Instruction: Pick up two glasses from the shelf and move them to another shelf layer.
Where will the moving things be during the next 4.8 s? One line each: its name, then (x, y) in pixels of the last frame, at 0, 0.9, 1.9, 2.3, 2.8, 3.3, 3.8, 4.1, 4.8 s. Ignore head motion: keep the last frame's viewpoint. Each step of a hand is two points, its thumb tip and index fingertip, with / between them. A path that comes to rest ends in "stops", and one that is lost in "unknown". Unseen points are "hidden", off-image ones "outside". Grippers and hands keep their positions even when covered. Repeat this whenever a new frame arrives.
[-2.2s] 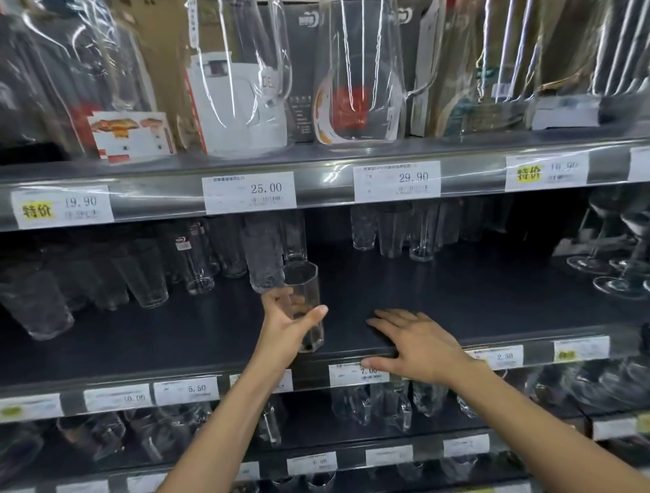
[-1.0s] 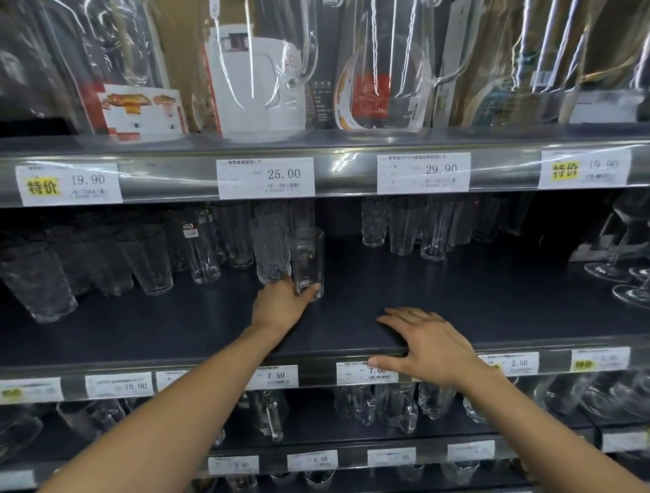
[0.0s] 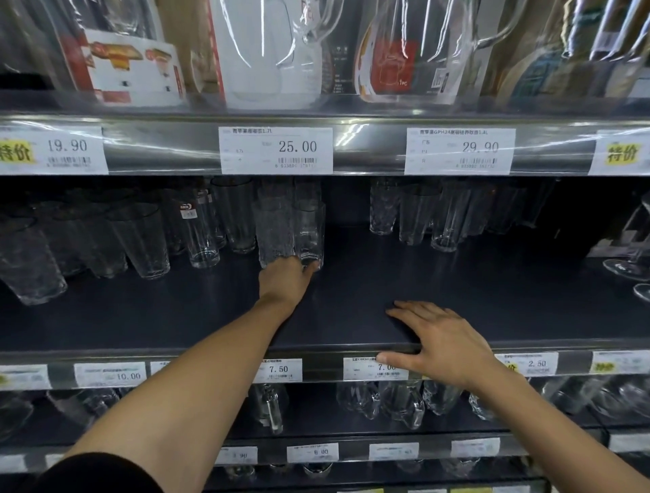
left hand: (314, 261)/(293, 273) (313, 257)/(294, 274) (313, 254)/(291, 267) (313, 253)/(291, 265) (305, 265)/(303, 286) (349, 298)/(356, 303) (485, 280)/(491, 285) (533, 252)/(529, 252) (470, 233)/(434, 227)
right hand: (380, 355)/(384, 306) (379, 355)/(383, 304) (382, 355)/(384, 303) (378, 355)/(385, 305) (378, 355)/(384, 307) (455, 325)/(448, 311) (587, 331)/(578, 318) (605, 297)/(594, 287) (532, 236)/(538, 231)

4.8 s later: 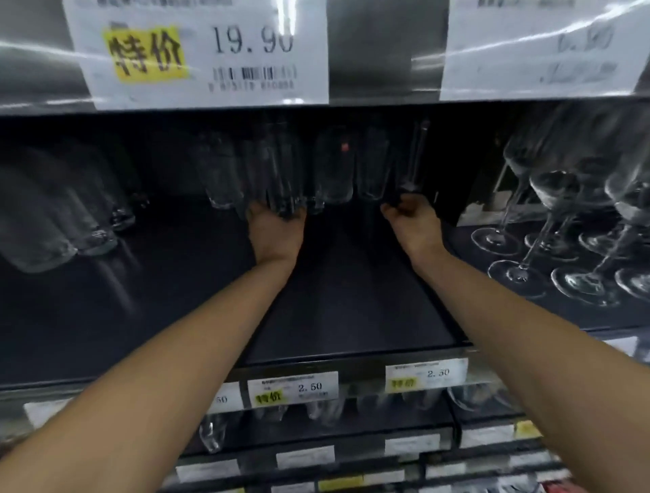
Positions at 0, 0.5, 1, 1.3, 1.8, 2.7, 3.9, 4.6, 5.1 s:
tall smooth glass with sticker: (285, 178) (286, 171) (285, 174) (292, 185) (295, 242) outside hidden outside outside
textured tapered glass: (373, 166) (380, 162) (376, 165) (383, 181) (417, 238) (50, 411) outside outside outside
left hand: (303, 204)/(267, 198) (305, 194)/(273, 192) (303, 198)/(280, 192) (309, 216)/(296, 219) (329, 249)/(286, 221) outside unknown
right hand: (383, 203)/(400, 196) (366, 181)/(384, 182) (360, 182)/(385, 174) (365, 202)/(383, 197) (394, 269)/(411, 230) outside/(76, 356) unknown

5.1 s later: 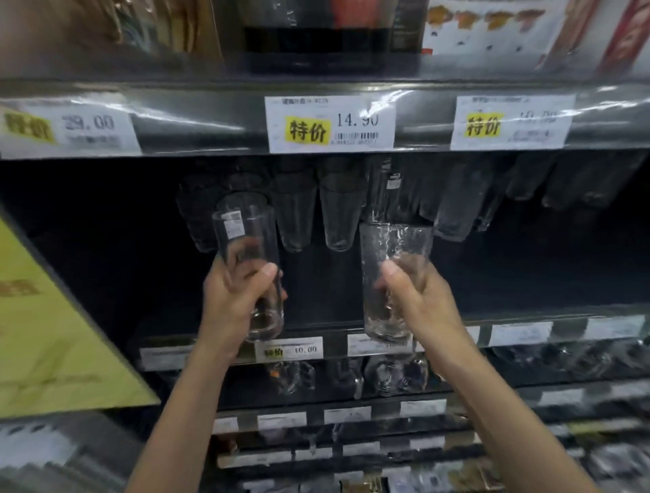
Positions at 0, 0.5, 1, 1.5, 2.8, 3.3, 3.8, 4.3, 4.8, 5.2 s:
tall smooth glass with sticker: (250, 274) (206, 270) (207, 273) (210, 275) (344, 283) (415, 262) (417, 247) (402, 228) (393, 223) (392, 220)
textured tapered glass: (393, 282) (313, 254) (301, 242) stops
left hand: (273, 265)/(262, 242) (230, 260)/(223, 239) (235, 264)/(225, 237) (236, 269)/(227, 242) (354, 252)/(343, 246) (431, 249)/(394, 232) (438, 254)/(400, 231) (418, 244)/(383, 238) (405, 247)/(377, 235) (402, 247)/(374, 227)
right hand: (380, 258)/(381, 263) (287, 261)/(316, 244) (276, 259)/(313, 233) (278, 258)/(305, 236) (440, 314)/(444, 286) (528, 335)/(502, 275) (512, 327)/(506, 292) stops

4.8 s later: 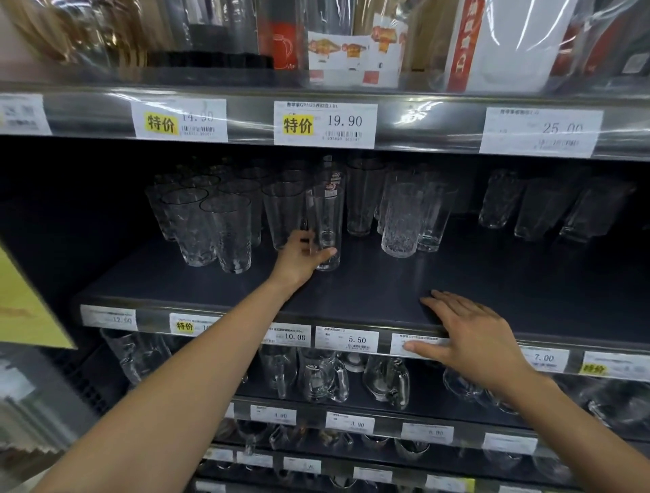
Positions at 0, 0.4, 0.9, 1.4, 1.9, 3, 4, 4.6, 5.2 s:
left hand: (332, 252)/(312, 240) (330, 252)/(313, 233) (332, 251)/(315, 232) (333, 249)/(317, 231) (329, 263)/(321, 257) (478, 323)/(491, 322) (603, 272)/(579, 260) (557, 224)/(526, 214) (562, 216)/(517, 203)
right hand: (408, 341)/(428, 304) (408, 341)/(428, 303) (408, 340)/(429, 305) (408, 340)/(428, 307) (409, 339)/(425, 300) outside outside (597, 232)/(610, 230) (578, 214)/(593, 218)

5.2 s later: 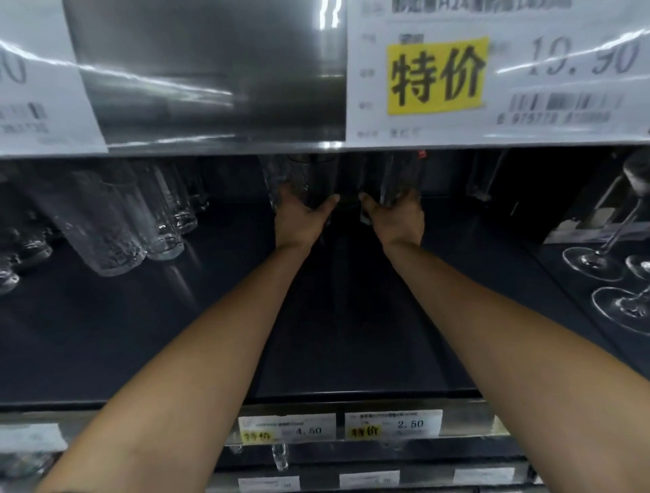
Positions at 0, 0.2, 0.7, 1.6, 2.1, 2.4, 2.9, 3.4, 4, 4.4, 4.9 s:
textured tapered glass: (314, 188) (317, 192) (318, 231) outside hidden hidden outside outside outside outside outside
faceted clear glass: (380, 187) (381, 194) (413, 233) outside hidden hidden outside outside outside outside (44, 307)
left hand: (338, 195)/(298, 180) (343, 202)/(305, 184) (349, 247)/(318, 227) unknown
right hand: (357, 191)/(391, 192) (359, 198)/(389, 195) (385, 243)/(397, 231) outside unknown

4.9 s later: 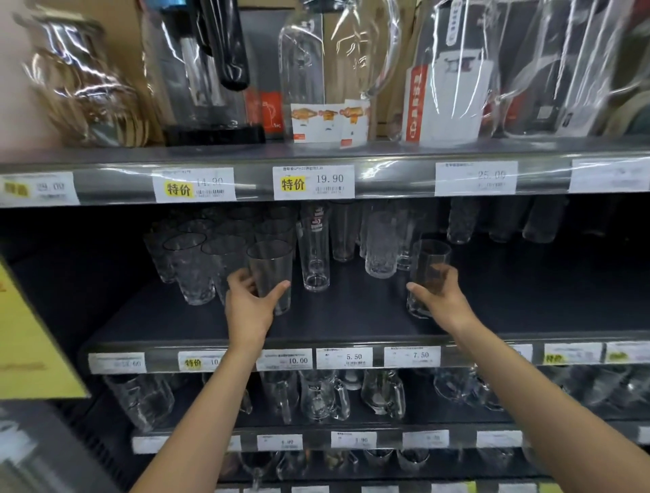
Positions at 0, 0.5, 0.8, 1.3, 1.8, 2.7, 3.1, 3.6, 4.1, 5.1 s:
faceted clear glass: (428, 278) (425, 265) (420, 259) stops
left hand: (288, 279)/(249, 269) (282, 278)/(253, 274) (276, 280)/(254, 278) (276, 280)/(254, 276) (277, 280)/(256, 275) (276, 280)/(256, 279) (276, 281)/(256, 281) (302, 283)/(299, 297) (465, 348)/(472, 347) outside
right hand: (408, 283)/(430, 267) (409, 290)/(434, 277) (407, 282)/(425, 274) (412, 279)/(427, 271) (415, 278)/(425, 272) (415, 278)/(424, 276) (415, 279)/(427, 276) (432, 309)/(432, 300) (612, 406)/(612, 382) outside

